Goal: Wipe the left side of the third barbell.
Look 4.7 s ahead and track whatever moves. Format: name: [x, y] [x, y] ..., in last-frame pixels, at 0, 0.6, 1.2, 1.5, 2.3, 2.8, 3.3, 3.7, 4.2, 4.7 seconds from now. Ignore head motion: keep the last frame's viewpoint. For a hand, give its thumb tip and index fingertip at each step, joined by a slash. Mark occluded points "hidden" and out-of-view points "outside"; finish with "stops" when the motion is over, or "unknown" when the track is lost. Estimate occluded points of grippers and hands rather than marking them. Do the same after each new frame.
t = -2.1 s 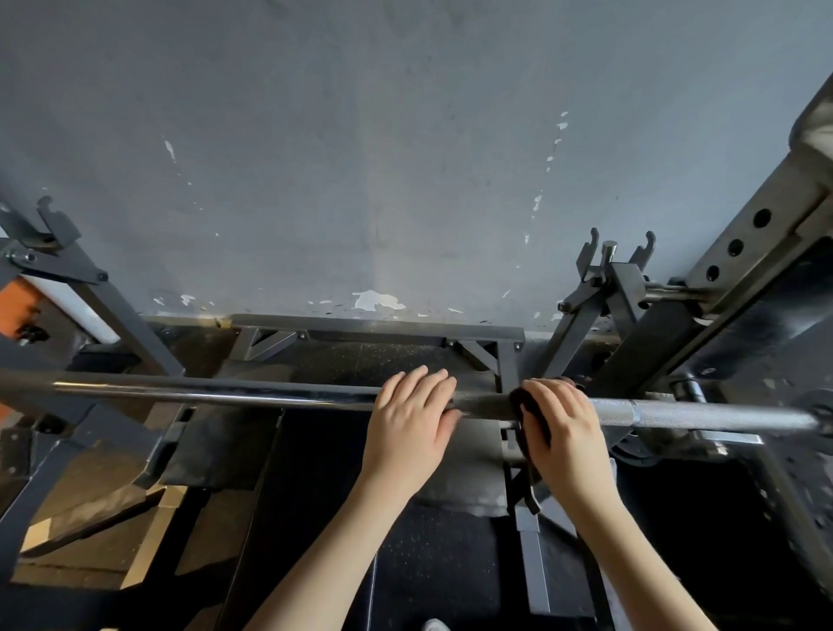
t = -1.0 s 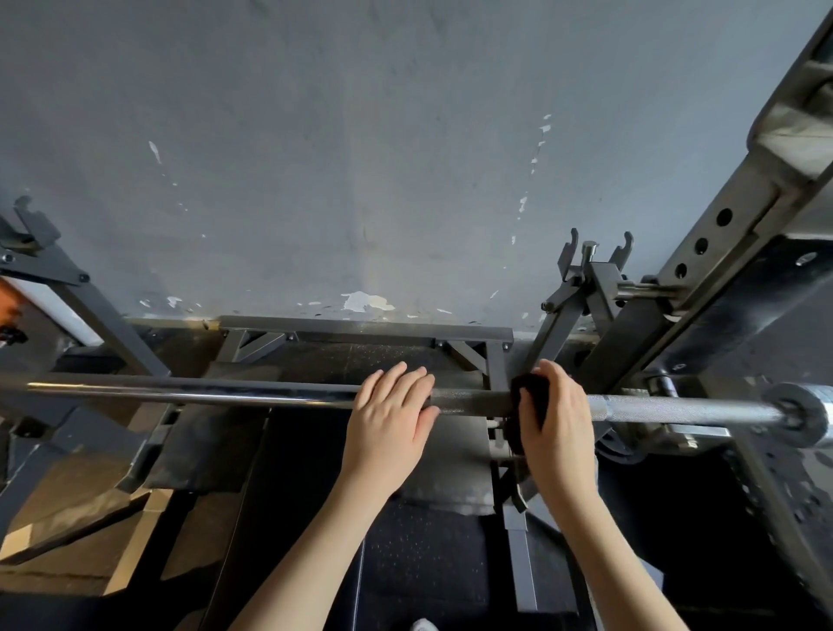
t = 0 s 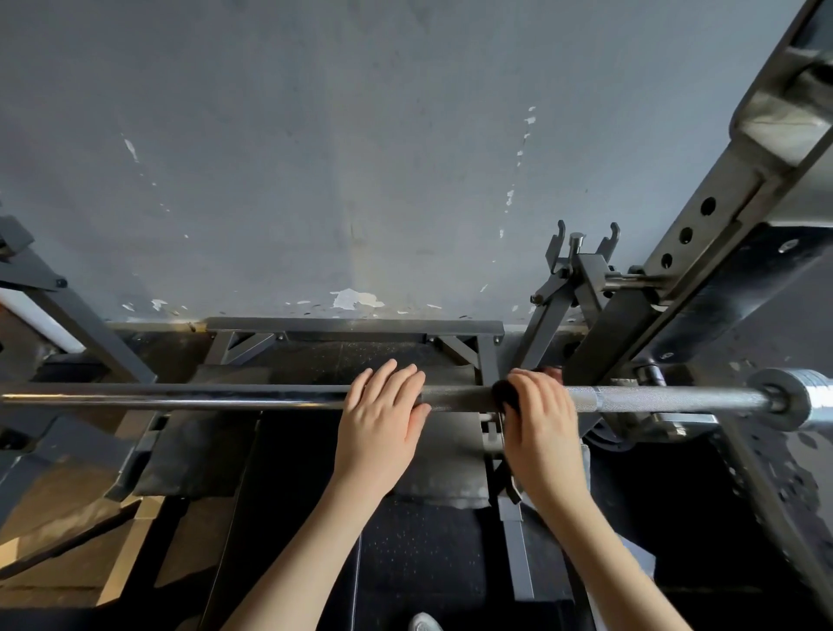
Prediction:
dark reddish-brown cloth: [514, 393] [535, 390] [561, 388] [562, 389] [548, 393] [518, 395] [539, 394] [538, 394] [498, 385] [505, 384]
left hand: [420, 400]/[415, 380] [424, 399]/[413, 378] [453, 401]/[444, 379] [454, 401]/[443, 380] [452, 401]/[440, 380] [451, 401]/[439, 379] [448, 400]/[441, 378] [446, 402]/[445, 378] [424, 413]/[446, 373] [427, 417]/[447, 375]
right hand: [516, 406]/[512, 383] [504, 406]/[500, 388] [558, 393]/[554, 379] [561, 393]/[557, 378] [539, 395]/[550, 381] [507, 406]/[514, 377] [536, 409]/[539, 379] [534, 399]/[535, 380] [494, 379]/[495, 375] [498, 387]/[499, 377]

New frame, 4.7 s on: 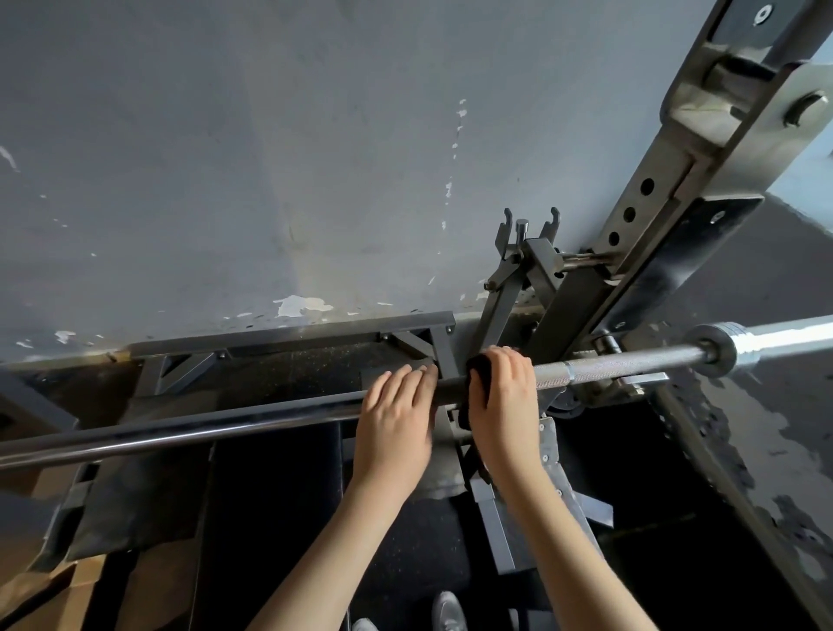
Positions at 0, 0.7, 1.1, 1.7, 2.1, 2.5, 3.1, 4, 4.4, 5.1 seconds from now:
dark reddish-brown cloth: [484, 372] [539, 366] [535, 373] [582, 363] [586, 363] [573, 364] [603, 360] [575, 365] [568, 365] [600, 356]
left hand: [412, 417]/[426, 371] [457, 400]/[448, 364] [477, 400]/[468, 368] [498, 382]/[475, 355] [515, 381]/[485, 357] [513, 378]/[485, 354] [512, 374]/[483, 352] [514, 380]/[484, 355] [517, 380]/[484, 359] [538, 372]/[509, 356]
right hand: [478, 376]/[478, 366] [528, 372]/[535, 351] [523, 372]/[528, 360] [579, 369]/[585, 351] [580, 369]/[590, 349] [562, 373]/[571, 351] [597, 365]/[603, 346] [568, 375]/[573, 353] [563, 378]/[566, 355] [593, 363]/[594, 347]

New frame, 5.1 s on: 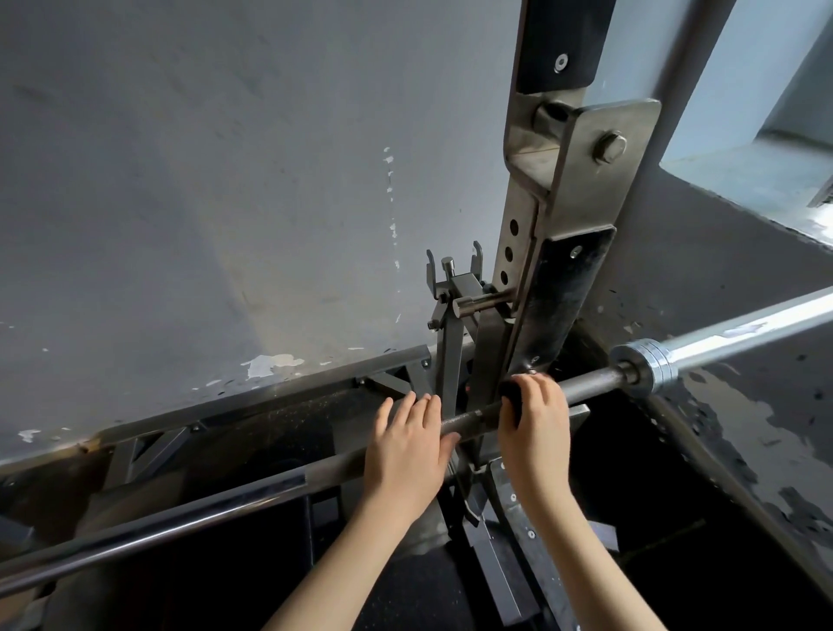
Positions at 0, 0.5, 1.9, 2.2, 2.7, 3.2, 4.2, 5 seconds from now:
dark reddish-brown cloth: [515, 397] [521, 396] [503, 409] [502, 409] [512, 407] [497, 408] [478, 414] [453, 425]
left hand: [451, 426]/[429, 409] [451, 425]/[429, 409] [450, 430]/[431, 419] [450, 432]/[432, 422] [416, 433]/[398, 424] [398, 427]/[375, 434] [350, 441]/[329, 444] [316, 457]/[303, 452]
right hand: [510, 405]/[508, 389] [520, 403]/[518, 387] [498, 418]/[496, 395] [494, 415]/[496, 395] [509, 411]/[508, 391] [485, 412]/[491, 398] [475, 416]/[475, 400] [449, 433]/[447, 414]

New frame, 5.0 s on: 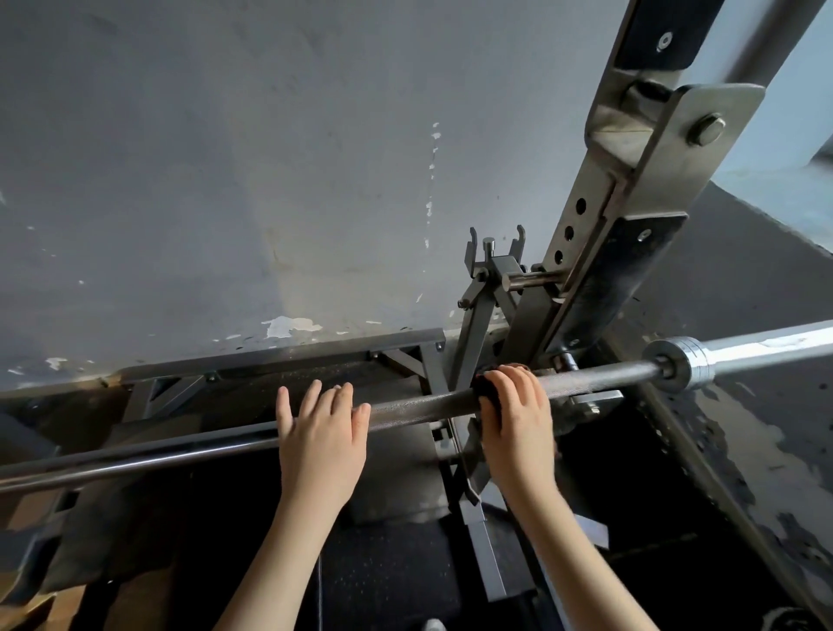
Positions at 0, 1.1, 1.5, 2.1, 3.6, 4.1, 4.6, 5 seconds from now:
dark reddish-brown cloth: [491, 392] [445, 407] [416, 409] [361, 419] [519, 382] [519, 378] [555, 377] [548, 374]
left hand: [359, 403]/[342, 399] [314, 423]/[301, 405] [314, 425]/[301, 407] [314, 428]/[299, 407] [422, 411]/[394, 387] [438, 394]/[411, 384] [440, 388]/[406, 391] [463, 406]/[426, 394]
right hand: [487, 399]/[486, 382] [445, 413]/[446, 388] [424, 419]/[419, 393] [365, 433]/[358, 404] [524, 386]/[518, 373] [515, 394]/[516, 374] [548, 387]/[551, 365] [549, 393]/[549, 369]

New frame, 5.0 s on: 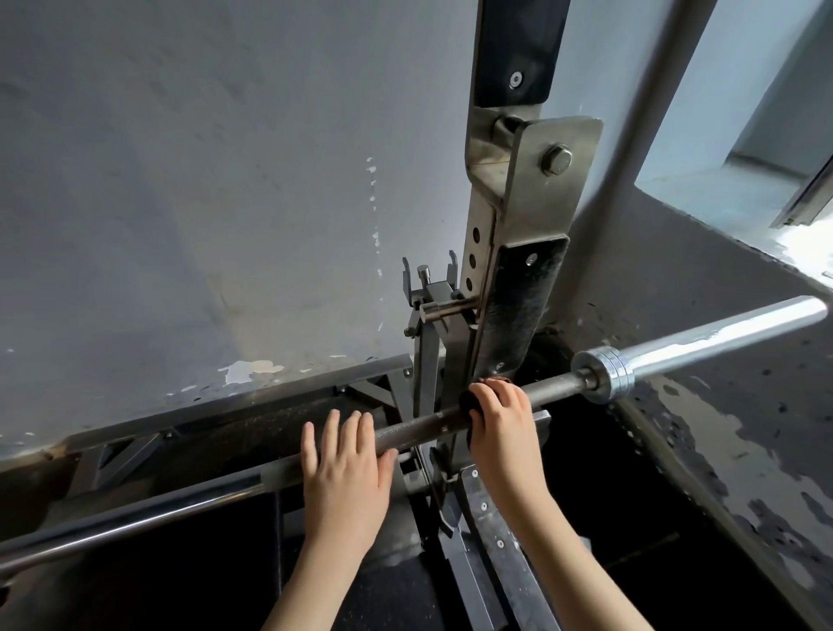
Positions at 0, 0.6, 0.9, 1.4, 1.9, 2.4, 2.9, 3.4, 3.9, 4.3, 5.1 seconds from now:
dark reddish-brown cloth: [475, 402] [496, 395] [513, 392] [523, 392] [555, 383] [543, 387] [536, 388] [474, 410] [492, 401] [477, 404] [427, 425]
left hand: [388, 448]/[355, 437] [402, 443]/[373, 428] [410, 441]/[379, 426] [438, 442]/[408, 407] [436, 451]/[418, 415] [434, 451]/[418, 410] [436, 452]/[425, 409] [415, 452]/[403, 416] [388, 459]/[374, 425] [352, 451]/[334, 433] [345, 458]/[335, 434]
right hand: [479, 421]/[475, 397] [490, 409]/[493, 387] [513, 409]/[510, 381] [529, 406]/[526, 376] [553, 401]/[551, 372] [550, 405]/[545, 375] [535, 413]/[531, 380] [479, 431]/[474, 399] [492, 422]/[491, 391] [481, 419]/[482, 393] [414, 440]/[412, 414]

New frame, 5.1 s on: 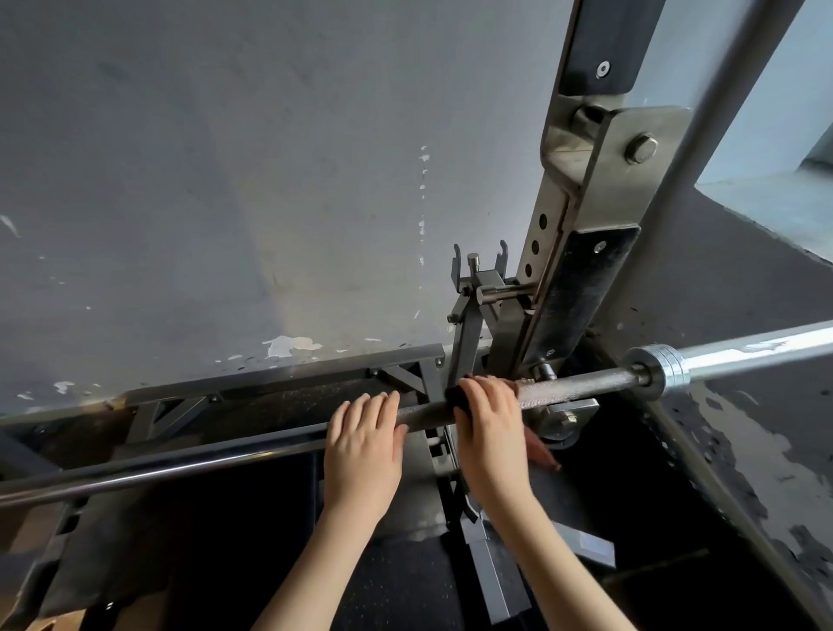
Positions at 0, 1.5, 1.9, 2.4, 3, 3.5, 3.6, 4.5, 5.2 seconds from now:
dark reddish-brown cloth: [476, 401] [429, 405] [377, 418] [363, 423] [374, 420] [385, 402] [377, 401] [376, 395] [382, 392]
left hand: [399, 422]/[389, 401] [322, 436]/[312, 416] [313, 438]/[306, 413] [300, 445]/[307, 415] [316, 436]/[307, 411] [313, 404]/[307, 393] [314, 402]/[308, 390] [310, 378]/[306, 381] [310, 377]/[306, 391]
right hand: [463, 414]/[463, 389] [408, 423]/[409, 401] [364, 440]/[363, 414] [372, 435]/[367, 408] [371, 446]/[362, 411] [396, 424]/[392, 386] [376, 427]/[374, 390] [381, 407]/[380, 377] [391, 411]/[388, 378]

